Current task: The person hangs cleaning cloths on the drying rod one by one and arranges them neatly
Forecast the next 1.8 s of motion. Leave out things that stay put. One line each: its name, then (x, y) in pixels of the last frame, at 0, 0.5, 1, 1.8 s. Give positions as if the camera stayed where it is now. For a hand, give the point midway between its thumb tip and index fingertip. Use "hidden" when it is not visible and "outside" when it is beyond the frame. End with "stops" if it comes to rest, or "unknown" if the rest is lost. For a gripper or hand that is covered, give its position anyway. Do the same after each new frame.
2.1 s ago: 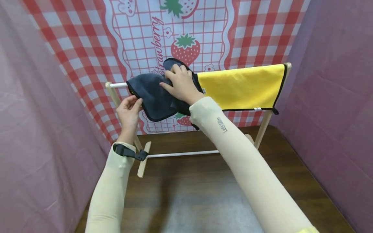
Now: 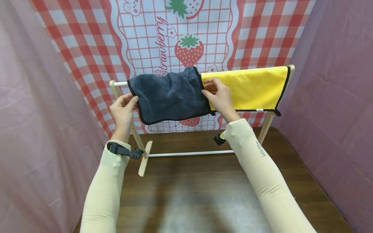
dark gray cleaning cloth: (170, 96) (164, 95) (157, 94) (158, 97)
left hand: (140, 95) (130, 86) (115, 85) (117, 92)
right hand: (206, 86) (201, 81) (205, 74) (206, 83)

